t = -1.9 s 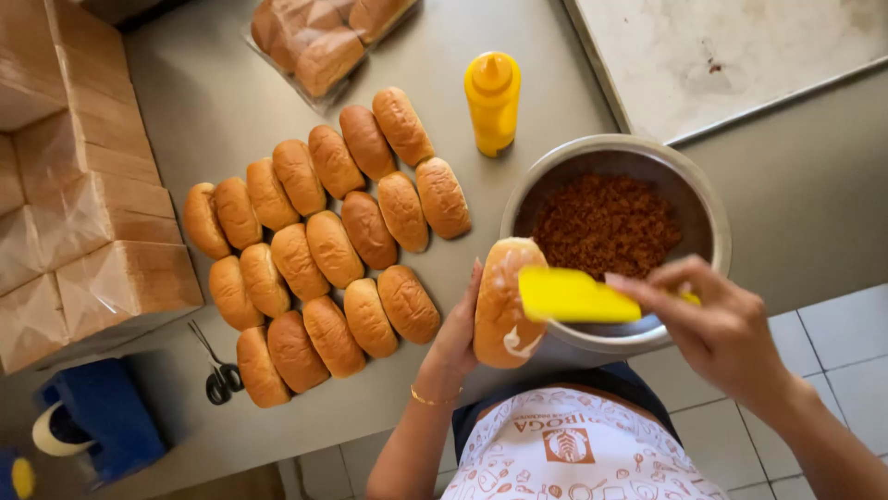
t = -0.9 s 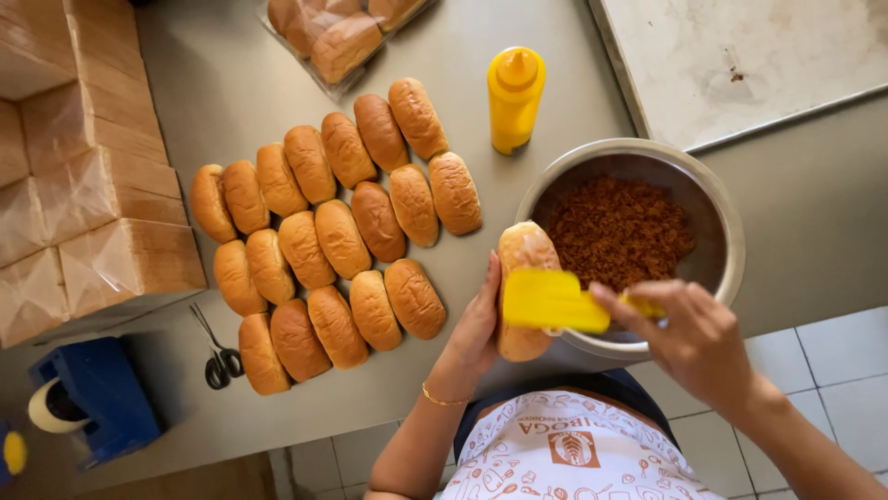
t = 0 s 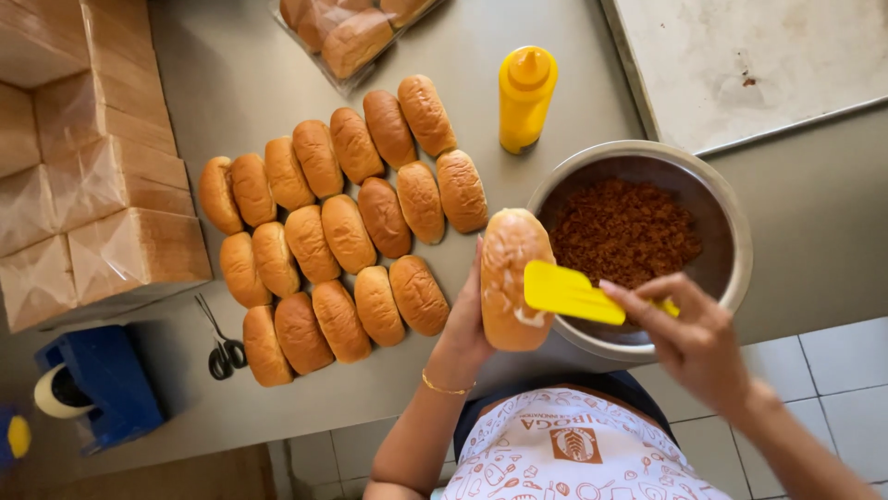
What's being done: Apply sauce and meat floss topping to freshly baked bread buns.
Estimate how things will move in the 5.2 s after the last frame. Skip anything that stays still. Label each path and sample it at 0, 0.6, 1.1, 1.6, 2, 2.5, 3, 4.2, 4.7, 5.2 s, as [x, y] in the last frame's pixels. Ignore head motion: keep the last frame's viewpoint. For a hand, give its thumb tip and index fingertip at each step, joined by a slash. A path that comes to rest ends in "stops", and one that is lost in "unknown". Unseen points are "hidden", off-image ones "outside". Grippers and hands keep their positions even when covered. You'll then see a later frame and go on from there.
oval bread bun: [516, 281] [515, 275] [520, 267] [520, 264] [509, 260] [513, 261] [511, 261] [516, 296] [517, 285] [512, 268]
yellow plastic spatula: [599, 300] [587, 342] [590, 331] [586, 320] [590, 339] [593, 316] [571, 313] [585, 298] [582, 287] [570, 331]
left hand: [481, 244]/[527, 242] [478, 242]/[523, 246] [479, 232]/[526, 234] [482, 228]/[530, 232] [469, 225]/[512, 224] [475, 226]/[527, 227] [486, 228]/[536, 226] [491, 252]/[534, 232] [493, 247]/[538, 241] [492, 257]/[530, 250]
right hand: [642, 308]/[611, 291] [640, 346]/[600, 330] [622, 348]/[593, 327] [629, 333]/[592, 308] [640, 338]/[607, 325] [635, 322]/[609, 303] [622, 318]/[591, 301] [628, 304]/[604, 284] [628, 294]/[598, 275] [608, 330]/[586, 312]

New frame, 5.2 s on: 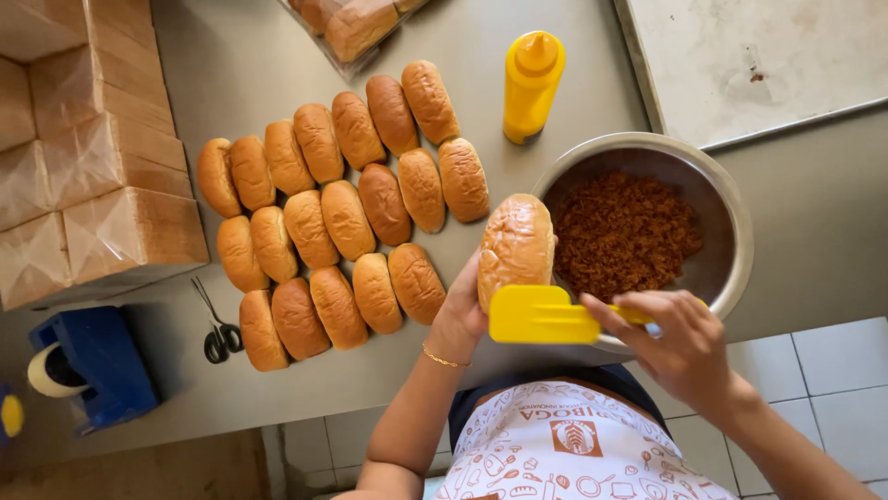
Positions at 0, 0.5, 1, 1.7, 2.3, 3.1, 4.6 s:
oval bread bun: [516, 256] [395, 257] [402, 282] [543, 263] [550, 244] [527, 236] [567, 250]
yellow plastic spatula: [573, 319] [586, 287] [502, 289] [444, 274] stops
large metal baking tray: [763, 61] [763, 61] [763, 61] [802, 32] [875, 104] [790, 168] [790, 168]
left hand: [496, 244]/[535, 238] [376, 254]/[416, 228] [381, 259]/[409, 246] [538, 245]/[548, 224] [557, 213]/[559, 189] [496, 225]/[521, 209] [537, 221]/[566, 221]
right hand: [611, 320]/[591, 301] [587, 333]/[568, 307] [515, 324]/[517, 296] [849, 153]/outside outside outside [581, 215]/[566, 204]

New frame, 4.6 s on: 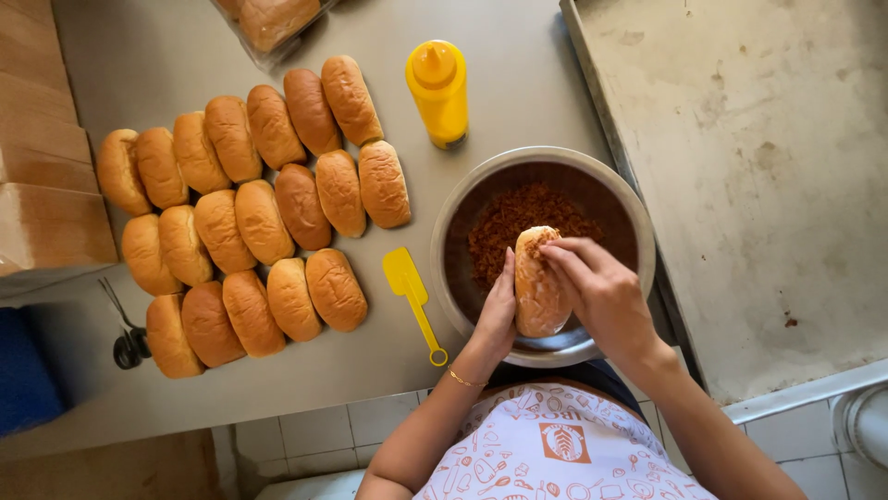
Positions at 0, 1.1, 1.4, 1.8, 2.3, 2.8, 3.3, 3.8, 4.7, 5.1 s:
oval bread bun: [540, 283] [541, 285] [543, 292] [542, 294] [539, 289] [527, 286] [519, 270] [533, 269] [543, 280] [544, 289]
left hand: [510, 253]/[539, 252] [514, 250]/[547, 254] [515, 255]/[549, 258] [519, 256]/[553, 259] [515, 251]/[542, 253] [501, 252]/[529, 252] [487, 238]/[517, 238] [500, 240]/[530, 240] [510, 243]/[545, 247] [515, 255]/[548, 255]
right hand: [554, 264]/[539, 251] [536, 270]/[538, 258] [535, 255]/[540, 239] [542, 246]/[546, 211] [528, 275]/[543, 206] [569, 218]/[576, 180] [581, 265]/[574, 259] [565, 275]/[533, 237] [523, 272]/[557, 211] [532, 252]/[556, 194]

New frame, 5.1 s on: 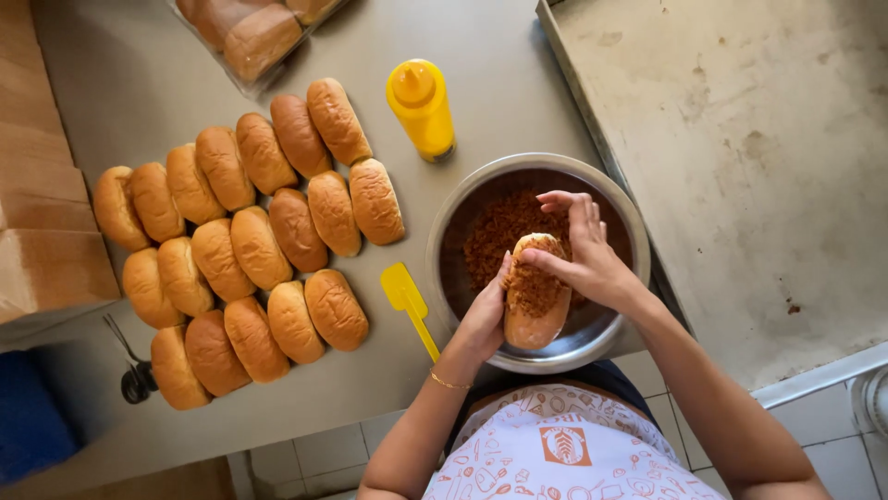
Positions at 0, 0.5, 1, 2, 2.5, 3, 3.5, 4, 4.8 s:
oval bread bun: [537, 292] [521, 282] [516, 262] [518, 251] [525, 259] [522, 256] [520, 247] [521, 249] [530, 266]
left hand: [505, 261]/[538, 258] [493, 246]/[523, 247] [479, 227]/[514, 229] [478, 224]/[514, 225] [484, 229]/[521, 230] [480, 229]/[517, 228] [475, 221]/[512, 226] [480, 225]/[516, 227] [491, 231]/[529, 234]
right hand: [520, 257]/[540, 198] [553, 265]/[553, 230] [565, 266]/[561, 243] [537, 285]/[536, 276] [549, 250]/[538, 247] [537, 268]/[525, 250] [539, 281]/[524, 271] [527, 266]/[517, 263] [525, 262]/[550, 219]

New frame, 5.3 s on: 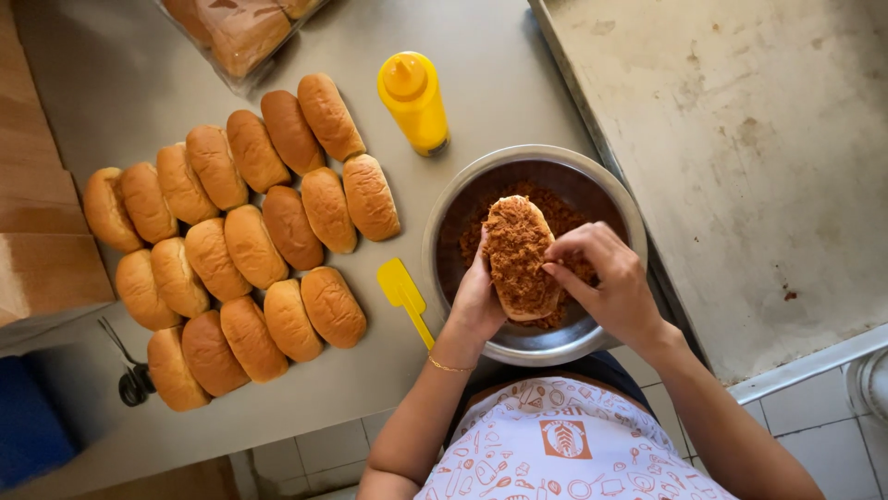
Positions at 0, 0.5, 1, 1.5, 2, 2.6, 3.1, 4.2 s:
oval bread bun: [522, 258] [529, 272] [533, 277] [537, 284] [531, 270] [529, 252] [529, 249] [523, 258]
left hand: [483, 231]/[521, 228] [490, 241]/[523, 235] [497, 249]/[524, 241] [508, 250]/[530, 245] [500, 229]/[534, 236] [494, 210]/[532, 223] [491, 209]/[538, 227] [485, 222]/[527, 237]
right hand: [546, 264]/[547, 253] [532, 257]/[561, 198] [511, 262]/[537, 189] [519, 232]/[526, 176] [510, 273]/[520, 199] [505, 288]/[521, 217] [554, 277]/[578, 203] [541, 269]/[577, 203]

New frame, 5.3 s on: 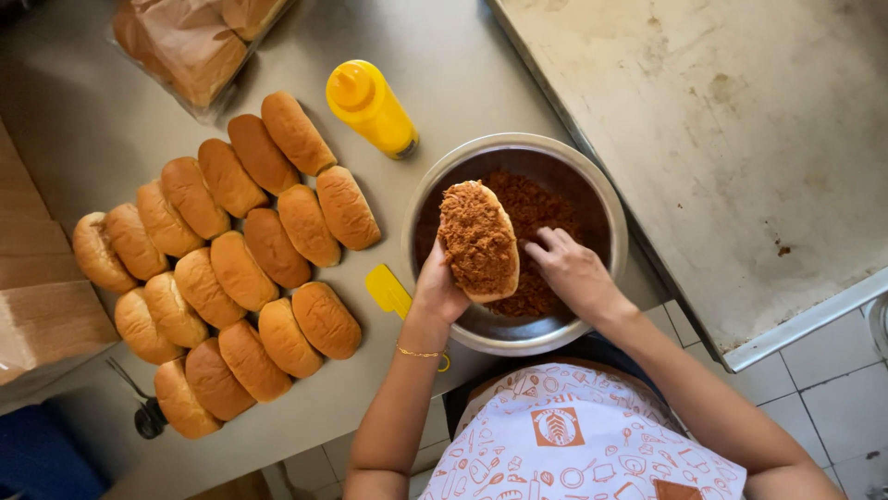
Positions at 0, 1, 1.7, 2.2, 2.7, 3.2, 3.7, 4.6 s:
oval bread bun: [479, 242] [484, 240] [498, 252] [510, 265] [516, 273] [524, 275] stops
left hand: [435, 220]/[476, 222] [438, 220]/[484, 217] [452, 222]/[499, 226] [474, 230]/[516, 234] [481, 242]/[512, 238] [492, 242]/[516, 235] [493, 242]/[508, 229] [502, 235]/[517, 226]
right hand: [542, 257]/[529, 246] [519, 266]/[538, 232] [508, 270]/[543, 197] [525, 254]/[551, 186] [534, 241]/[550, 176] [502, 231]/[520, 153] [495, 252]/[496, 177] [490, 274]/[498, 180]

